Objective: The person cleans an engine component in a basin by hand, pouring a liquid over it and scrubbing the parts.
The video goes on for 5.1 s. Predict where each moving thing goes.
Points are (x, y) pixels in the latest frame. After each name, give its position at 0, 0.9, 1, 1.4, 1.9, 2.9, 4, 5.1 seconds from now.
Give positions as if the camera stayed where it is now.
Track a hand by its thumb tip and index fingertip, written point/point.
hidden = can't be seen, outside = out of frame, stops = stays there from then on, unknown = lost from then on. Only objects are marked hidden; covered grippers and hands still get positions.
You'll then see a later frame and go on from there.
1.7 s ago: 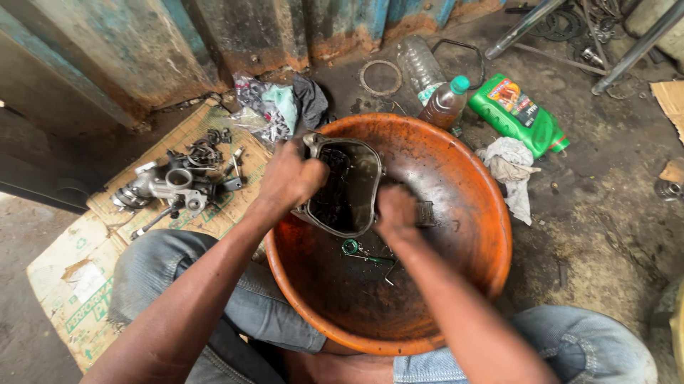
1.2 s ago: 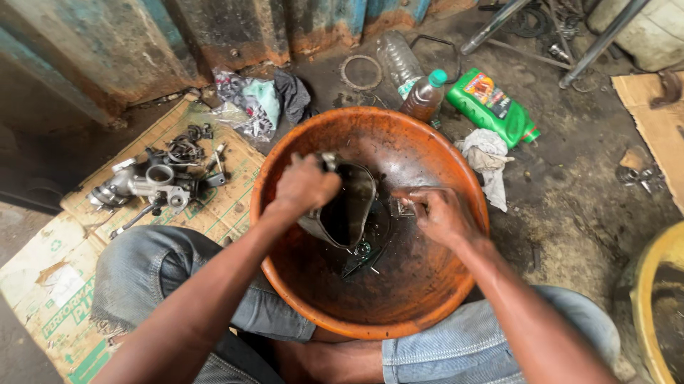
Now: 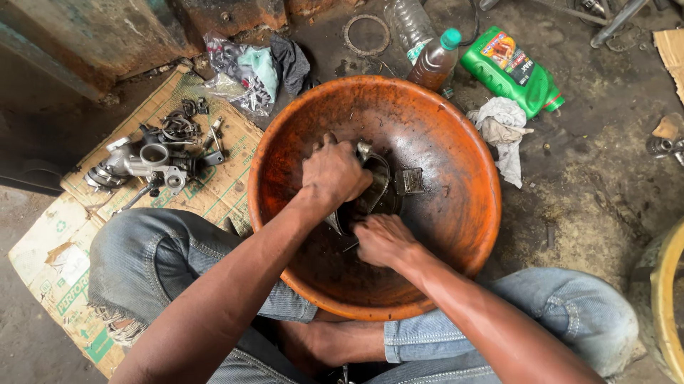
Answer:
right hand: (367, 244)/(364, 235) (381, 263)/(354, 230) (371, 254)/(369, 238) (366, 248)/(363, 232) (384, 259)/(359, 234) (388, 260)/(374, 245) (401, 247)/(362, 225) (382, 260)/(361, 235)

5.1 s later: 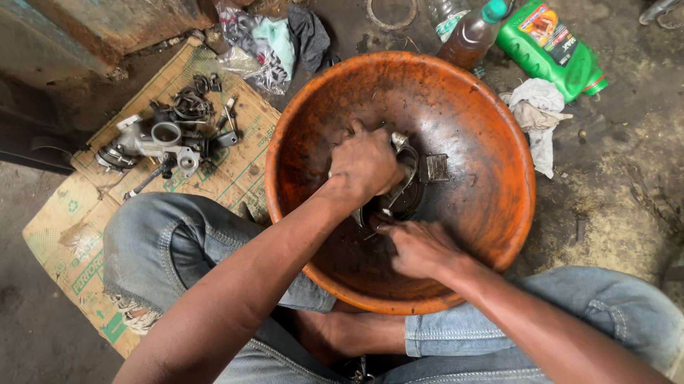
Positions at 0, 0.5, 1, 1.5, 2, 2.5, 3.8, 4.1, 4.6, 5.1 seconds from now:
left hand: (392, 162)/(378, 142) (390, 167)/(381, 138) (401, 170)/(374, 143) (400, 169)/(373, 145) (407, 169)/(373, 140) (370, 167)/(362, 154) (365, 170)/(389, 129) (394, 164)/(382, 136) (392, 164)/(381, 141) (390, 164)/(376, 139)
right hand: (404, 254)/(381, 227) (402, 262)/(379, 226) (393, 259)/(370, 219) (409, 268)/(379, 226) (414, 217)/(413, 211) (407, 196)/(394, 189) (393, 227)/(370, 190) (388, 221)/(370, 198) (393, 227)/(373, 202) (393, 223)/(380, 207)

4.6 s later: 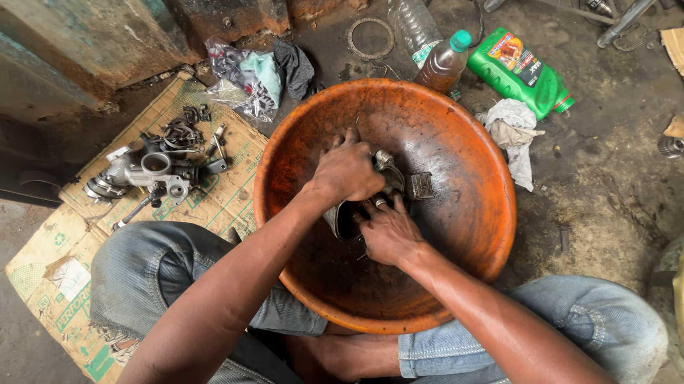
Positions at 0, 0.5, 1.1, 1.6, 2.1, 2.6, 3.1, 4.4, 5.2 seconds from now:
left hand: (374, 180)/(362, 159) (372, 181)/(358, 157) (369, 176)/(357, 153) (370, 179)/(355, 157) (368, 181)/(354, 156) (367, 178)/(351, 149) (366, 182)/(353, 155) (363, 178)/(348, 153) (377, 188)/(367, 166)
right hand: (379, 242)/(359, 218) (378, 238)/(366, 223) (384, 232)/(386, 222) (384, 241)/(369, 197) (392, 227)/(375, 187) (387, 234)/(372, 202) (384, 224)/(382, 216) (397, 236)/(377, 219) (395, 223)/(387, 208)

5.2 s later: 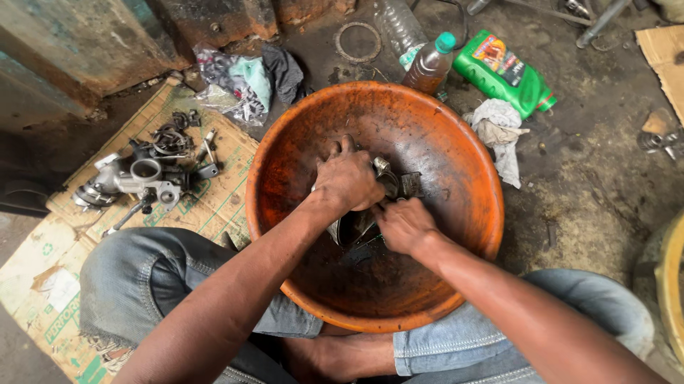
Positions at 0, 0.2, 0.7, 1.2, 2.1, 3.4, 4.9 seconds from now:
right hand: (388, 221)/(380, 207) (412, 229)/(391, 209) (397, 225)/(406, 223) (391, 217)/(380, 205) (398, 236)/(382, 215) (403, 225)/(404, 227) (407, 237)/(389, 228)

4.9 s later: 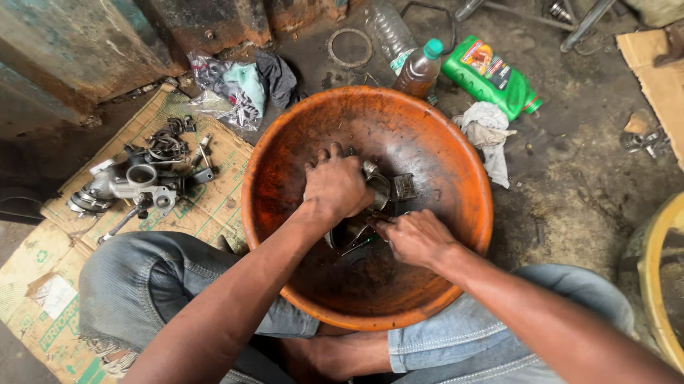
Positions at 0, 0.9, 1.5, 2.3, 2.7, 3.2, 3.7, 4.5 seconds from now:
metal engine cover: (353, 208) (343, 193) (347, 195) stops
left hand: (366, 194)/(350, 172) (338, 170)/(321, 172) (343, 173)/(325, 152) (351, 179)/(334, 157) (356, 181)/(339, 159) (358, 181)/(338, 157) stops
right hand: (400, 237)/(383, 229) (412, 225)/(402, 208) (399, 199)/(382, 184) (381, 241)/(356, 223) (375, 236)/(349, 225) (377, 222)/(365, 219) (383, 232)/(381, 229) (371, 221)/(356, 217)

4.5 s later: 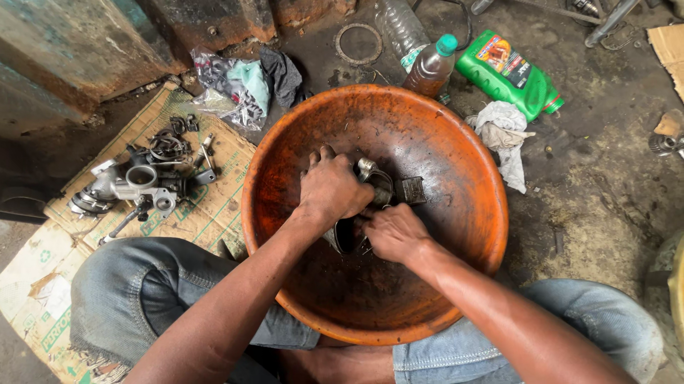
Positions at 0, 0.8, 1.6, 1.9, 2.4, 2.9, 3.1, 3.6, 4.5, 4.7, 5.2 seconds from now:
left hand: (368, 191)/(342, 167) (364, 190)/(351, 163) (362, 192)/(359, 161) (360, 192)/(358, 161) (359, 192)/(350, 167) (365, 193)/(359, 161) (369, 192)/(361, 160) (371, 194)/(361, 162) (360, 192)/(343, 169) stops
right hand: (376, 230)/(360, 225) (391, 228)/(394, 225) (370, 233)/(363, 223) (371, 222)/(367, 227) (367, 239)/(358, 230) (376, 249)/(358, 233) (375, 246)/(357, 237) (371, 244)/(355, 242) (383, 233)/(377, 229) (380, 251)/(350, 233) (380, 255)/(366, 240)

